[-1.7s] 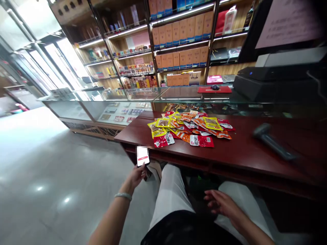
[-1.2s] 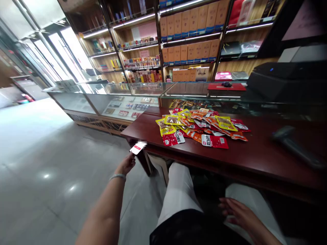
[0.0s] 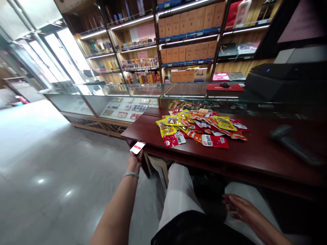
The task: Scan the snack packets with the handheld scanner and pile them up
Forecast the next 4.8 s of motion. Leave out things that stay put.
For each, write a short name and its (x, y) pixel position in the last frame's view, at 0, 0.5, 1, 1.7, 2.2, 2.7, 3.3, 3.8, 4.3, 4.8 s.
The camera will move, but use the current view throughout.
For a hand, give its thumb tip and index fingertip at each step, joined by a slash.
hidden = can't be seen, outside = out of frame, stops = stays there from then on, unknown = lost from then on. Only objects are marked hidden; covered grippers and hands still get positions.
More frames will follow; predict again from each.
handheld barcode scanner: (291, 142) (291, 142) (281, 135) (320, 130) outside (325, 138) (302, 136) (311, 132) (314, 136) (311, 137)
yellow snack packet: (224, 123) (224, 123) (227, 117) (258, 110) (299, 113) (314, 115) outside stops
red and white snack packet: hidden hidden hidden hidden (243, 116) (243, 116) (250, 121) (258, 118) (283, 119) (279, 121)
left hand: (131, 149)/(134, 148) (150, 141)/(150, 148) (232, 118)/(224, 119) (249, 116)/(241, 114) (280, 121)/(265, 118) (277, 129)/(268, 118) (245, 127)/(246, 117) (256, 126)/(252, 126) (270, 134)/(268, 121) (240, 127)/(231, 121)
right hand: (224, 195)/(223, 197) (297, 163)/(286, 164) (280, 144)/(288, 139) (317, 134)/(305, 134) outside/(315, 138) (320, 141)/(310, 142) (303, 139)/(289, 139) (307, 136)/(298, 140) (310, 139)/(301, 144) (307, 140)/(298, 145)

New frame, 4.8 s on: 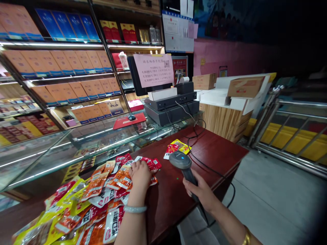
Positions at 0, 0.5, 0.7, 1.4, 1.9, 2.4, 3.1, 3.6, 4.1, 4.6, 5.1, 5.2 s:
handheld barcode scanner: (185, 169) (185, 172) (184, 172) (185, 172) (184, 173) (184, 174) stops
red and white snack packet: (150, 164) (157, 157) (160, 157) (175, 151) (191, 159) stops
red and white snack packet: hidden hidden hidden (145, 161) (157, 160) (159, 161) (151, 152) (164, 150) (183, 153) stops
orange snack packet: hidden hidden hidden hidden hidden hidden hidden (138, 164) (147, 165) (152, 166) (155, 161) (156, 159)
left hand: (154, 169)/(145, 165) (157, 161)/(151, 156) (161, 162)/(156, 159) (169, 164)/(161, 149) (162, 165)/(162, 154) (161, 166)/(152, 152) (154, 155)/(151, 160) (163, 158)/(161, 156) (149, 167)/(135, 161) (153, 171)/(142, 158) (151, 161)/(148, 161) (151, 159)/(148, 160)
right hand: (183, 180)/(184, 179) (184, 183)/(181, 178) (183, 183)/(181, 181) (184, 184)/(182, 178) (183, 184)/(184, 183) (183, 185)/(184, 183) stops

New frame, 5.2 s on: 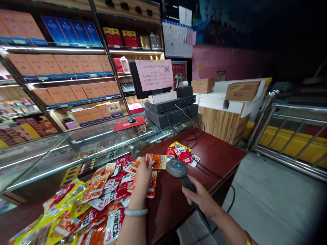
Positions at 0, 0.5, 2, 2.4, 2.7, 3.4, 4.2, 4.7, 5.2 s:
orange snack packet: (156, 161) (155, 160) (186, 158) (186, 158) hidden hidden hidden hidden hidden
orange snack packet: (134, 166) hidden (158, 159) (161, 159) (171, 152) (171, 152) hidden hidden hidden
orange snack packet: hidden hidden hidden hidden (154, 180) (155, 174) (155, 170) (159, 161) (168, 154)
left hand: (151, 161)/(148, 162) (153, 160)/(151, 160) (152, 165)/(151, 166) (157, 165)/(156, 165) (158, 163)/(155, 154) (154, 175)/(150, 164) (156, 179)/(146, 170) (158, 169)/(153, 162) (165, 165)/(161, 155)

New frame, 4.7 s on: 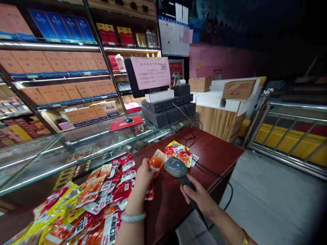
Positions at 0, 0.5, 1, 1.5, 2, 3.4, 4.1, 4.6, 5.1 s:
orange snack packet: (157, 161) (166, 153) (179, 147) (179, 147) (179, 147) hidden hidden hidden hidden
orange snack packet: (149, 191) (149, 191) (149, 191) (149, 191) (151, 187) (178, 148) (178, 148) hidden hidden
red and white snack packet: hidden hidden hidden hidden (127, 162) (124, 162) (151, 168) (156, 169) hidden
left hand: (156, 169)/(150, 163) (163, 165)/(159, 155) (144, 183)/(140, 175) (148, 176)/(142, 170) (152, 192)/(143, 187) (139, 163)/(131, 159) (148, 173)/(141, 169) (156, 173)/(150, 170) unknown
right hand: (183, 185)/(180, 184) (184, 186)/(178, 180) (185, 185)/(180, 183) (184, 185)/(179, 181) (185, 191)/(179, 185) (190, 183)/(186, 182) (182, 184)/(176, 178) (182, 179)/(177, 178) (187, 184)/(182, 174)

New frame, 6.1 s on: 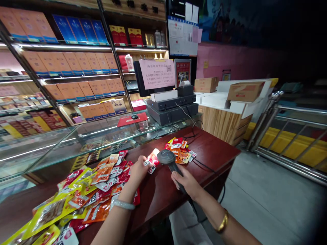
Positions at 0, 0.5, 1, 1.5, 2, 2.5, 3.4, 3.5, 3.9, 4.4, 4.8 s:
handheld barcode scanner: (171, 164) (175, 169) (181, 167) (171, 173) (167, 176) (174, 175) (181, 172) (181, 172) (184, 170) (191, 168) (192, 172)
red and white snack packet: (152, 161) (165, 151) (202, 151) stops
red and white snack packet: hidden hidden hidden (131, 179) (131, 179) (151, 177) (154, 166) (154, 166) (158, 164) (182, 144) (193, 148)
left hand: (150, 164)/(146, 162) (166, 155)/(162, 154) (157, 164)/(156, 161) (121, 184)/(123, 179) (123, 183)/(129, 176) (142, 185)/(142, 172) (148, 170)/(147, 170) (148, 170)/(147, 169) (152, 167)/(150, 167) (181, 147)/(178, 144) (144, 171)/(143, 167)
right hand: (172, 171)/(170, 172) (176, 175)/(173, 170) (183, 174)/(179, 170) (172, 181)/(169, 176) (167, 184)/(165, 179) (176, 183)/(172, 179) (184, 180)/(178, 175) (185, 179)/(179, 174) (187, 177)/(181, 173) (195, 175)/(189, 170) (193, 178)/(189, 176)

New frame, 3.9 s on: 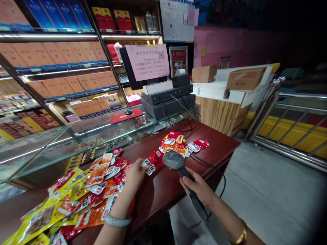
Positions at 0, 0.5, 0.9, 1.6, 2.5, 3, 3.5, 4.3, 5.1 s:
handheld barcode scanner: (179, 168) (188, 165) (188, 169) (174, 178) (174, 174) (177, 172) (189, 161) (178, 171) (170, 173)
red and white snack packet: (153, 162) (178, 139) (190, 143) (190, 143) hidden hidden hidden hidden hidden
red and white snack packet: (127, 201) (127, 201) (127, 201) (129, 202) (148, 166) (155, 159) (173, 137) (171, 139) (171, 139)
red and white snack packet: hidden hidden hidden hidden (126, 167) (126, 167) (126, 167) (135, 167) (148, 166)
left hand: (146, 166)/(145, 166) (177, 143)/(174, 139) (138, 171)/(136, 167) (132, 185)/(127, 176) (149, 172)/(145, 169) (157, 164)/(152, 163) (175, 143)/(169, 143) (149, 182)/(143, 169) (146, 173)/(142, 170)
right hand: (182, 176)/(177, 171) (191, 173)/(186, 167) (189, 177)/(186, 173) (175, 187)/(172, 180) (177, 183)/(172, 174) (181, 181)/(174, 173) (192, 169)/(186, 162) (181, 179)/(176, 172) (175, 180)/(168, 175)

